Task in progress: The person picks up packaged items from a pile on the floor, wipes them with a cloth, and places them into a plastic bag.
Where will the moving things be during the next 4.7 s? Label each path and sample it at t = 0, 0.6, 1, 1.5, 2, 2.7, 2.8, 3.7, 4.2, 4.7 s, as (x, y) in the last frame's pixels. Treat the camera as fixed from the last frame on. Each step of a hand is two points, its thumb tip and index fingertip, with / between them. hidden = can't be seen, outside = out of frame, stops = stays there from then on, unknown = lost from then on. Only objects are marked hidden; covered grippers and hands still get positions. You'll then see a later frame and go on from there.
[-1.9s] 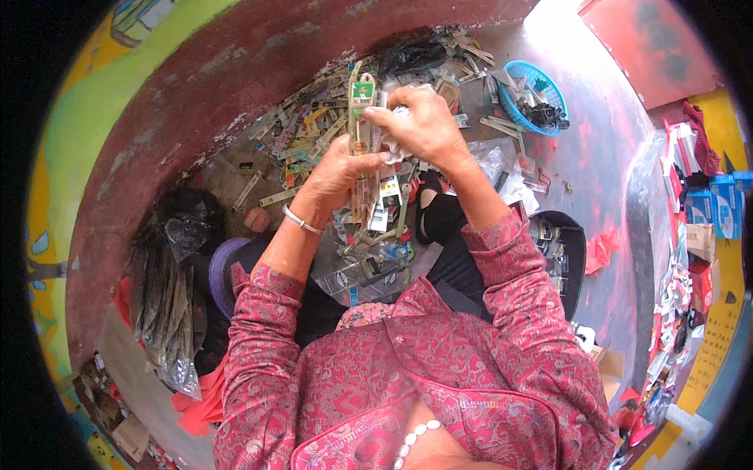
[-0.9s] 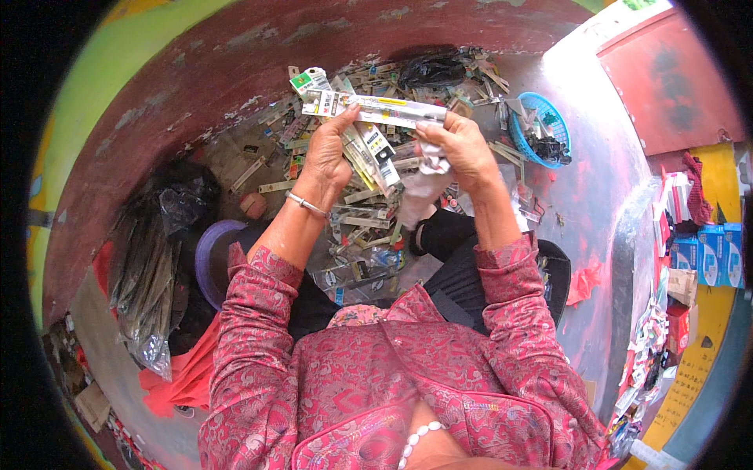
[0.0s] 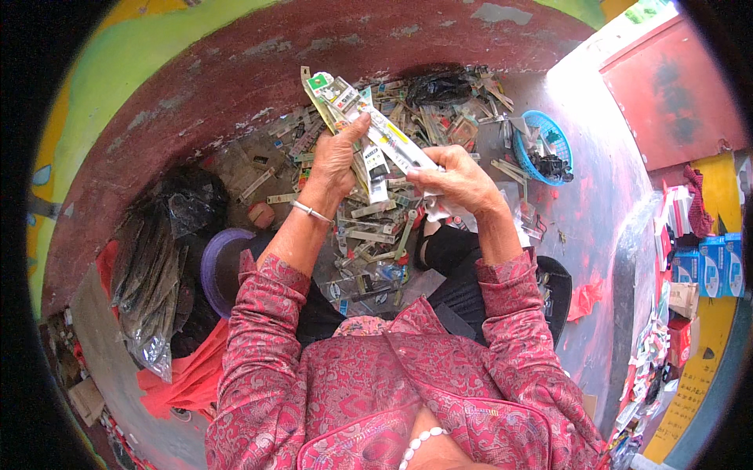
white wiping cloth: (440, 209) (455, 213) (460, 233) (442, 194) (427, 182) (443, 179) (441, 187) (452, 176) (448, 156) (445, 189)
bundle of narrow packages: (353, 139) (356, 131) (364, 125) (390, 136) (400, 165) (396, 164) (393, 161) (389, 151) (380, 153) (372, 143)
white pen refill package with yellow stripe: (384, 133) (389, 133) (392, 151) (414, 178) (409, 196) (406, 201) (405, 195) (403, 166) (393, 164) (384, 151)
green-topped pen refill package: (329, 99) (350, 120) (362, 120) (394, 140) (404, 140) (412, 158) (415, 156) (415, 151) (409, 147) (424, 151)
white package with round hang tab: hidden hidden hidden hidden hidden (421, 132) (414, 130) (391, 143) (378, 141) (363, 131)
left hand: (366, 116)/(367, 113) (382, 147)/(379, 135) (389, 154)/(383, 138) (408, 184)/(402, 176) (414, 183)/(419, 168) (410, 150)/(423, 154) (408, 149)/(420, 148) (412, 171)/(396, 158) (403, 166)/(386, 152) (391, 143)/(386, 131)
right hand: (413, 175)/(411, 178) (401, 179)/(410, 142) (413, 182)/(421, 144) (457, 127)/(461, 104) (399, 142)/(415, 143) (435, 137)/(436, 137) (442, 133)/(443, 135) (452, 122)/(452, 128) (488, 97)/(483, 111) (420, 151)/(421, 159)

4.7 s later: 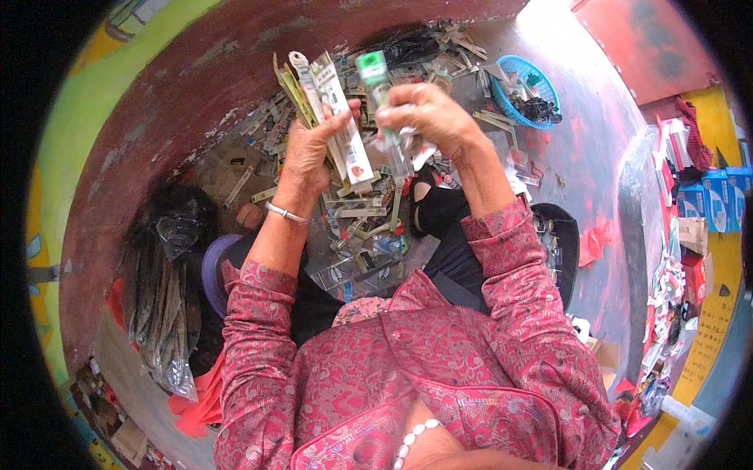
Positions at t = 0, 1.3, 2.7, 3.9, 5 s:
white wiping cloth: (416, 150) (467, 185) (413, 180) (410, 129) (414, 138)
bundle of narrow packages: (329, 117) (290, 122) (336, 124) (371, 139) (365, 128)
green-topped pen refill package: (386, 114) (348, 125) (357, 131) hidden hidden
white package with round hang tab: (318, 108) (289, 120) (330, 118) (382, 135) (386, 134)
left hand: (349, 114)/(342, 102) (309, 98)/(292, 102) (356, 137)/(366, 101) (376, 123)/(393, 127) (391, 145)/(382, 138)
right hand: (381, 115)/(385, 123) (435, 139)/(433, 135) (374, 151)/(391, 157) (391, 103)/(386, 111) (400, 84)/(402, 86)

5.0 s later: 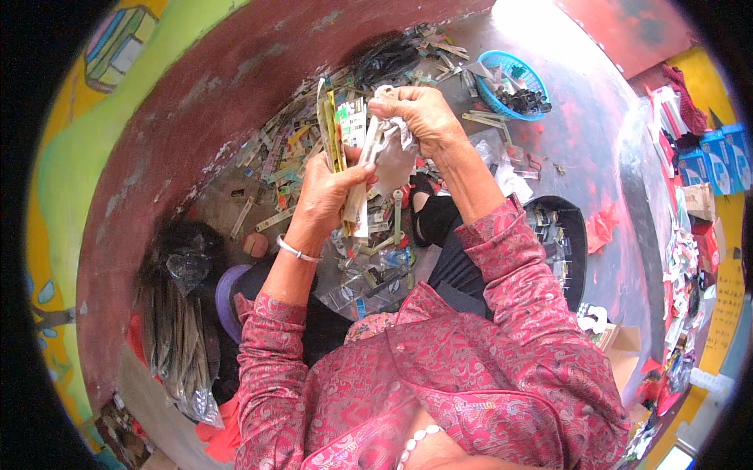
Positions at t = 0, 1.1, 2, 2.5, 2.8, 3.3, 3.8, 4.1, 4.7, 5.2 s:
white wiping cloth: (395, 155) (431, 135) (398, 185) (442, 161) (428, 167) (403, 178) (453, 163) (395, 161) (392, 214) (349, 190)
bundle of narrow packages: (346, 153) (345, 167) (323, 154) (307, 160) (310, 158) (294, 158) (296, 150) (288, 147) (295, 161) (299, 154)
white package with round hang tab: (367, 155) (370, 144) (376, 181) (352, 162) (344, 159) (330, 153) (323, 128) (324, 150) (324, 162) (320, 143)
left hand: (373, 166)/(364, 160) (363, 156)/(361, 156) (338, 134)/(339, 134) (308, 132)/(308, 133) (310, 130)/(320, 129) (283, 130)/(294, 129) (291, 131)/(308, 132) (314, 147)/(303, 133) (305, 149)/(294, 133) (322, 146)/(316, 126)
right hand: (372, 104)/(376, 105) (430, 58)/(435, 62) (358, 163)/(359, 159) (393, 81)/(399, 100) (322, 144)/(328, 132) (376, 176)/(381, 178) (356, 160)/(356, 146) (346, 170)/(342, 145) (361, 177)/(365, 156) (345, 181)/(337, 169)

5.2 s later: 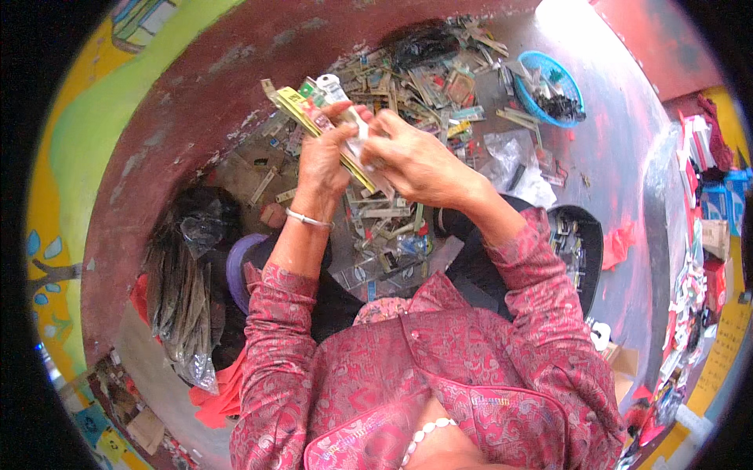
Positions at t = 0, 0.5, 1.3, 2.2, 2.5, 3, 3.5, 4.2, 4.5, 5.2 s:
white wiping cloth: (379, 174) (386, 111) (428, 128) (440, 130) (449, 155) (435, 158) (421, 160) (416, 174) (445, 194) (473, 180)
bundle of narrow packages: (329, 132) (362, 141) (380, 161) (389, 153) (383, 138) (365, 135) (362, 134) (357, 137) (321, 141) (314, 130)
red-topped white package: hidden (360, 147) (377, 173) (397, 150) (400, 159) (385, 173) (387, 141) (377, 137) (355, 129) (353, 111)
left hand: (354, 126)/(350, 105) (382, 155)/(375, 146) (392, 156)/(401, 138) (407, 167)/(420, 148) (400, 148)/(408, 138) (389, 142)/(388, 132) (380, 125)/(384, 128) (366, 115)/(368, 104) (315, 109)/(318, 105) (304, 100)/(304, 92)
right hand: (376, 164)/(369, 152) (391, 114)/(385, 96) (405, 94)/(413, 94) (430, 95)/(431, 94) (435, 94)/(434, 93) (381, 105)/(393, 94) (390, 109)/(390, 110) (373, 123)/(394, 113) (409, 157)/(418, 158) (416, 121)/(424, 135)

